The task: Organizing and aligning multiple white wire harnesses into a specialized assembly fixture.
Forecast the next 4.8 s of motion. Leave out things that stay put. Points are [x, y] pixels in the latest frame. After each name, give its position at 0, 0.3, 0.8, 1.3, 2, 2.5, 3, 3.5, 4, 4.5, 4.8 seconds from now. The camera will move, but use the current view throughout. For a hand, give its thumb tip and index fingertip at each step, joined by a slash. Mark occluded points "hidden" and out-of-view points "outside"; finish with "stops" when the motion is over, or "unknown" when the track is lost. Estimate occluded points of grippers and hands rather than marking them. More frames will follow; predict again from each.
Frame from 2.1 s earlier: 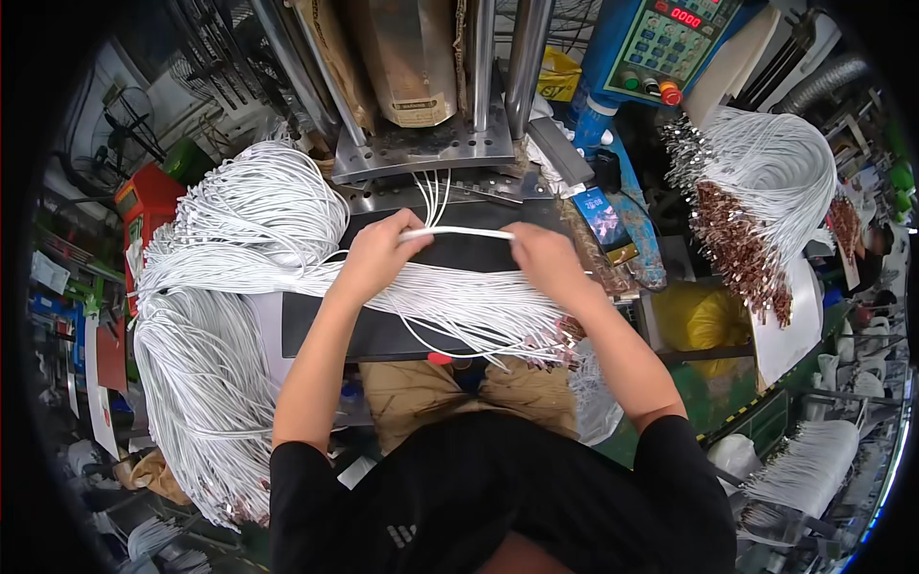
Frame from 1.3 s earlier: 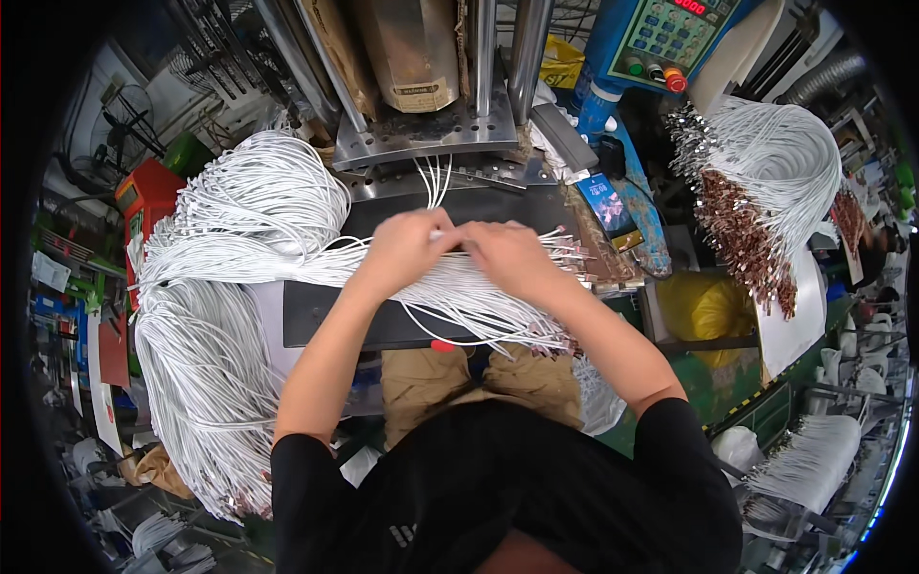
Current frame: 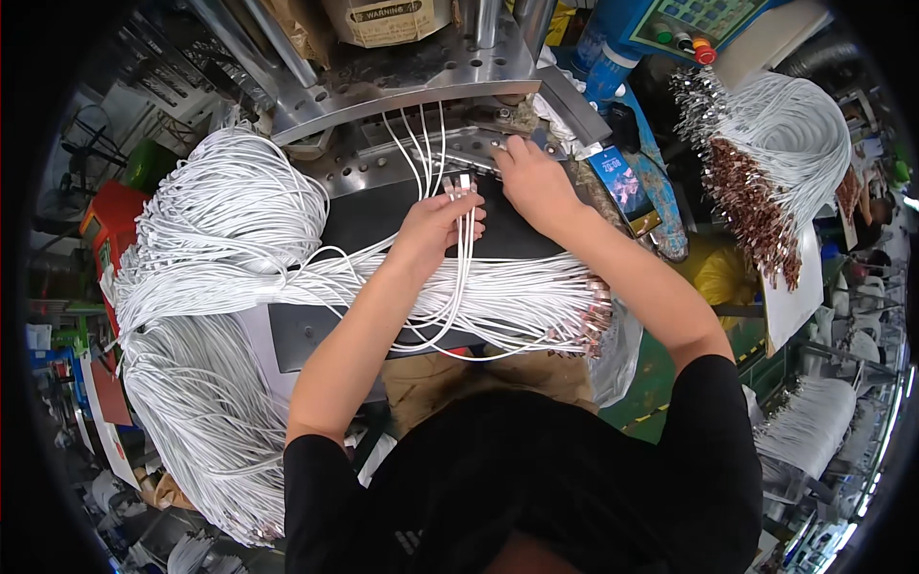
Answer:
slim metal fixture bar: [467, 162] [492, 173] [484, 171] [491, 181] [496, 190] [503, 194] [485, 207] [485, 207] [485, 207] [424, 120] hidden
bunch of four white cables: [424, 151] [424, 151] [424, 151] [424, 151] [424, 151] [424, 151] [413, 152] [312, 116] hidden hidden hidden
bunch of four white cables: [465, 232] [468, 234] [477, 248] [484, 244] [488, 247] [490, 253] [496, 262] [496, 262] [494, 259] [429, 181] [419, 160]
left hand: [474, 196]/[482, 201] [487, 212]/[491, 220] [491, 215]/[493, 224] [478, 223]/[476, 233] [478, 217]/[481, 228] [469, 209]/[473, 223] [399, 127]/[413, 137] [212, 153]/[238, 139] [496, 288]/[494, 273] [467, 227]/[451, 234] [443, 123]/[432, 137]
right hand: [505, 182]/[495, 154] [515, 177]/[499, 180] [507, 179]/[490, 179] [497, 201]/[490, 191] [502, 219]/[502, 200] [513, 217]/[508, 205] [445, 96]/[449, 79] [450, 65]/[452, 58] [520, 180]/[513, 161] [467, 106]/[466, 99] [448, 64]/[446, 63]

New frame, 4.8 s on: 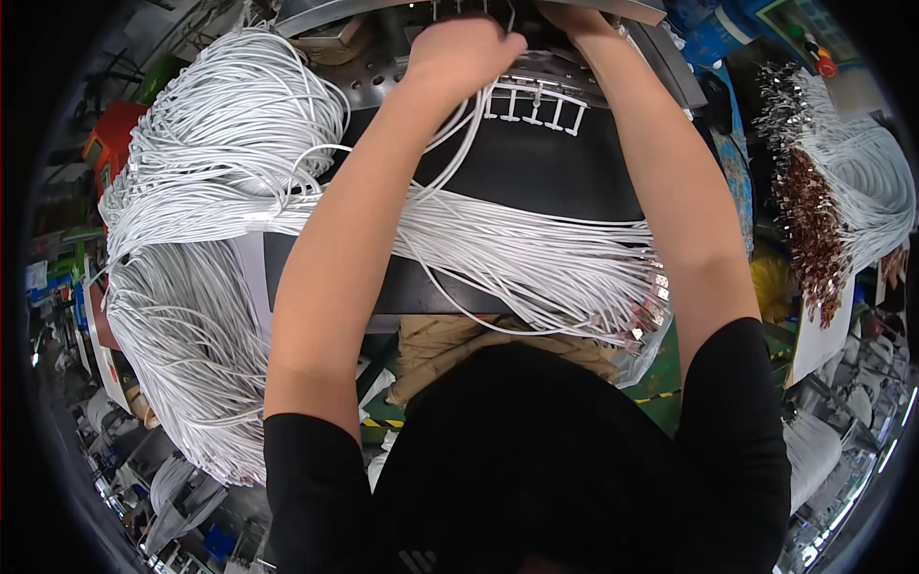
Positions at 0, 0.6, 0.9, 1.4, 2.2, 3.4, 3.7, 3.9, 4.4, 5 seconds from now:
bunch of four white cables: hidden hidden hidden hidden hidden hidden hidden hidden [552, 159] [577, 155]
white plastic molding runner: [534, 108] [534, 108] [534, 108] [534, 108] [534, 108] [624, 308] hidden hidden hidden hidden
left hand: [511, 40]/[493, 55] [471, 28]/outside [455, 45]/[450, 19] [367, 308]/[380, 307] [370, 309]/[377, 299] [393, 90]/[370, 118] [478, 199]/[430, 207] [441, 125]/[433, 166] [435, 153]/[433, 164] [513, 185]/[490, 174]
right hand: outside [494, 29]/[509, 6] [526, 45]/[530, 36] [591, 327]/[610, 302] [600, 332]/[595, 309] [621, 317]/[618, 314] [674, 284]/[682, 262] [488, 240]/[518, 141] [544, 184]/[541, 149] [645, 155]/[633, 134]

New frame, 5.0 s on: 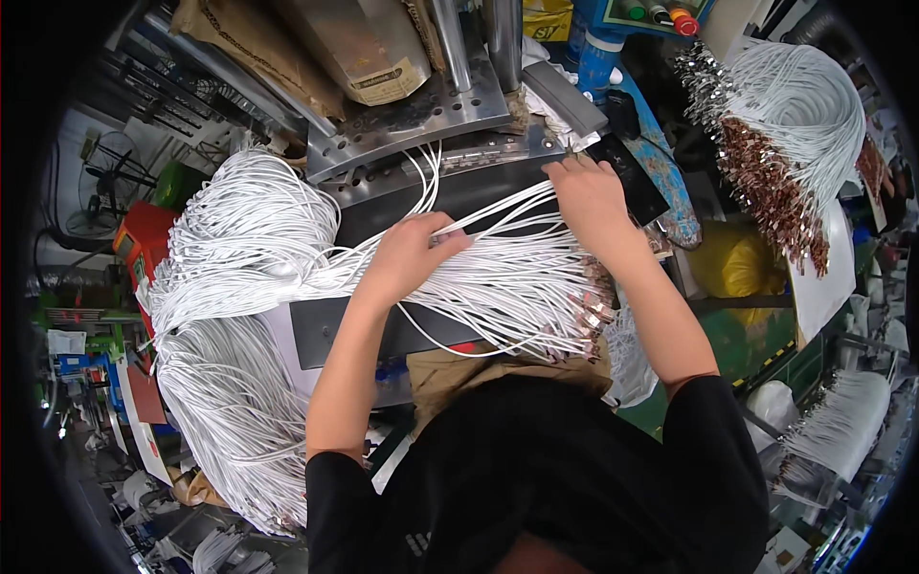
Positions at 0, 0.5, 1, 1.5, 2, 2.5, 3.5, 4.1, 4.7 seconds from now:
slim metal fixture bar: [481, 152] [481, 152] [481, 152] [481, 152] [480, 168] [485, 179] [494, 180] [498, 191] [492, 207]
bunch of four white cables: [429, 172] [429, 172] [429, 172] [429, 172] [429, 172] [429, 172] [429, 172] [429, 172] [416, 133]
bunch of four white cables: [510, 205] [497, 210] [503, 245] [466, 228] [481, 238] [475, 244] [490, 240] [495, 249] [509, 261]
left hand: [463, 241]/[446, 238] [460, 227]/[450, 239] [508, 253]/[523, 264] [468, 189]/[478, 192] [501, 206]/[505, 214] [491, 204]/[496, 214] [487, 195]/[492, 207] [484, 208]/[482, 232] [446, 142]/[432, 147]
right hand: [569, 186]/[555, 172] [528, 222]/[512, 200] [487, 218]/[476, 211] [500, 170]/[495, 144] [517, 174]/[504, 179] [512, 192]/[505, 184] [511, 204]/[513, 193] [517, 211]/[516, 200] [443, 69]/[444, 64]

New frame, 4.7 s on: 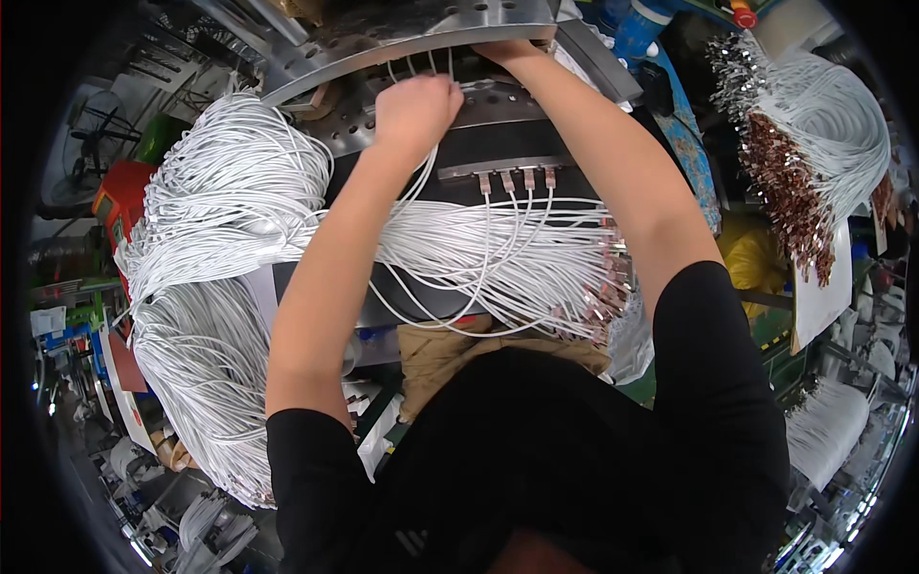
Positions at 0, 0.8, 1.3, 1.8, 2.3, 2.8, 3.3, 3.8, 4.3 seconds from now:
slim metal fixture bar: hidden [435, 95] [510, 134] stops
slim metal fixture bar: [500, 166] [500, 166] [471, 117] hidden hidden hidden hidden hidden hidden
bunch of four white cables: [425, 79] [256, 200] hidden hidden hidden hidden hidden hidden hidden
bunch of four white cables: [514, 227] [514, 227] [475, 175] [440, 86] [442, 117] [441, 112] [436, 124] [425, 117] [439, 122]
white plastic molding runner: hidden [474, 122] [487, 147] stops
left hand: [458, 91]/[441, 96] [254, 181]/[254, 181] [502, 224]/[489, 221] [463, 92]/[440, 107] [420, 80]/[406, 55] [411, 73]/[399, 45] [415, 89]/[398, 59] [402, 237]/[392, 209] [372, 334]/[385, 333]
right hand: [460, 15]/[461, 10] [495, 92]/[501, 71] [520, 114]/[517, 101] [469, 10]/[472, 2] [425, 78]/[435, 42] [442, 68]/[447, 45] [438, 77]/[438, 68] [433, 77]/[436, 70] [664, 278]/[659, 278]

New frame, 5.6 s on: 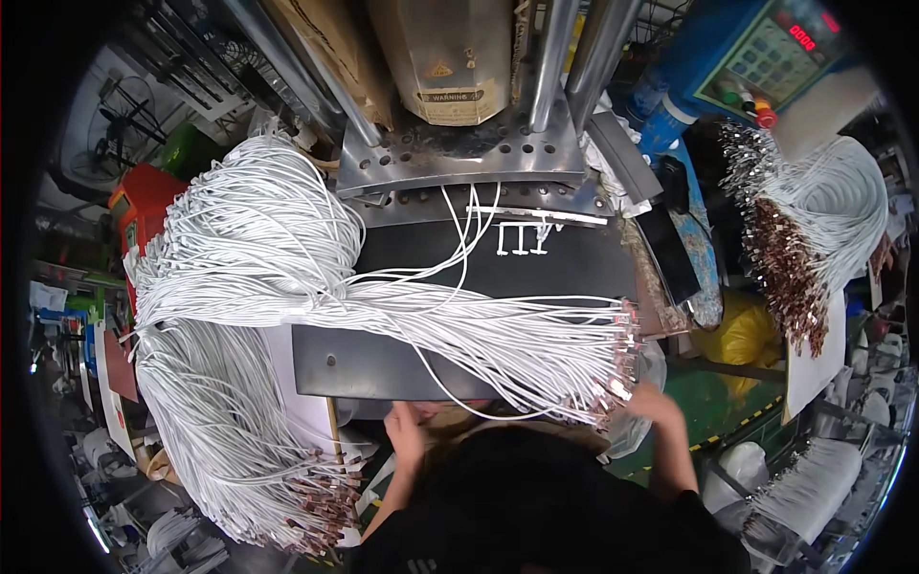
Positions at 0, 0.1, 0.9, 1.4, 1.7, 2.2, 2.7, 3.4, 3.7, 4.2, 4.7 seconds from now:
bunch of four white cables: hidden hidden hidden [521, 282] [552, 275] [534, 273] [536, 312] [512, 281] [517, 283] [514, 290] [521, 290]
left hand: [408, 397]/[426, 406] [409, 402]/[430, 409] [427, 242]/[405, 258] [505, 281]/[480, 293] [453, 280]/[446, 279] [510, 268]/[485, 273] [531, 298]/[545, 304] [536, 252]/[535, 259] [544, 262]/[543, 267] [534, 261]/[533, 267] [527, 253]/[522, 257]
right hand: [612, 383]/[613, 372] [656, 361]/[647, 372] [637, 394]/[637, 398] [523, 335]/[531, 272] [526, 297]/[523, 274] [575, 293]/[576, 284] [528, 288]/[517, 264] [559, 220]/[544, 225] [556, 226]/[545, 219] [549, 245]/[542, 226] [549, 253]/[548, 236]

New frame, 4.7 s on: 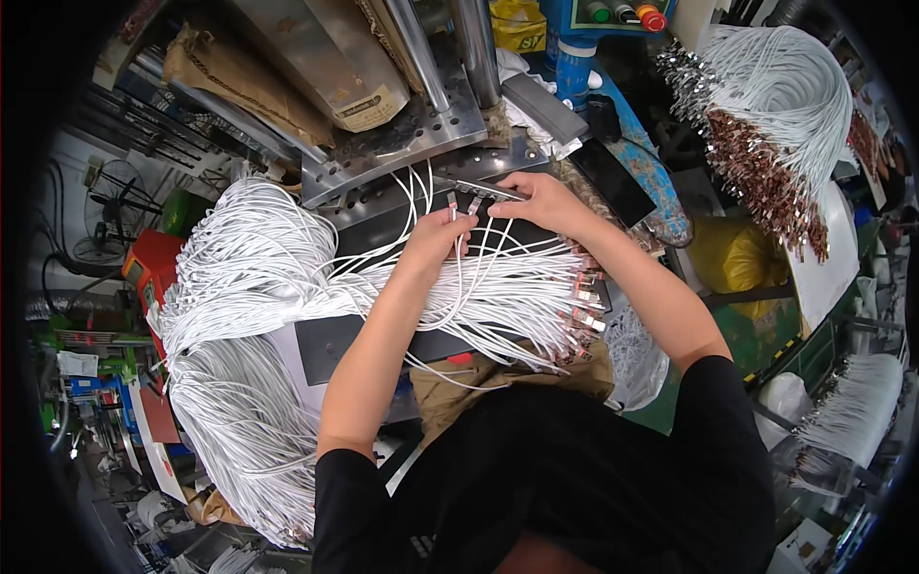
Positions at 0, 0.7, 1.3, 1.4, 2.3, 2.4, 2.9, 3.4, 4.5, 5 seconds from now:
slim metal fixture bar: [485, 188] [497, 191] [488, 205] [483, 208] [483, 208] [483, 208] [483, 208] [487, 204] hidden hidden
slim metal fixture bar: hidden hidden hidden hidden hidden hidden [396, 177] [439, 185] hidden hidden
bunch of four white cables: [418, 191] [418, 191] [418, 191] [418, 191] [383, 188] [391, 178] [210, 332] hidden hidden hidden
bunch of four white cables: [478, 251] [483, 248] [493, 258] [492, 255] [492, 255] [492, 255] [492, 255] [494, 249] [417, 188] [419, 185]
white plastic molding runner: hidden hidden hidden hidden hidden hidden [414, 161] [452, 203] hidden hidden
left hand: [475, 217]/[473, 222] [463, 212]/[471, 224] [454, 209]/[435, 213] [432, 191]/[406, 190] [404, 190]/[421, 201] [413, 177]/[432, 190] [200, 307]/[222, 328] [501, 275]/[495, 265] [390, 163]/[382, 141] [390, 159]/[382, 130]
right hand: [495, 212]/[494, 199] [503, 208]/[503, 195] [508, 193]/[510, 182] [507, 189]/[507, 180] [419, 89]/[428, 83] [422, 90]/[433, 85] [425, 127]/[426, 111] [535, 211]/[526, 195] [409, 147]/[412, 125] [401, 156]/[401, 123]

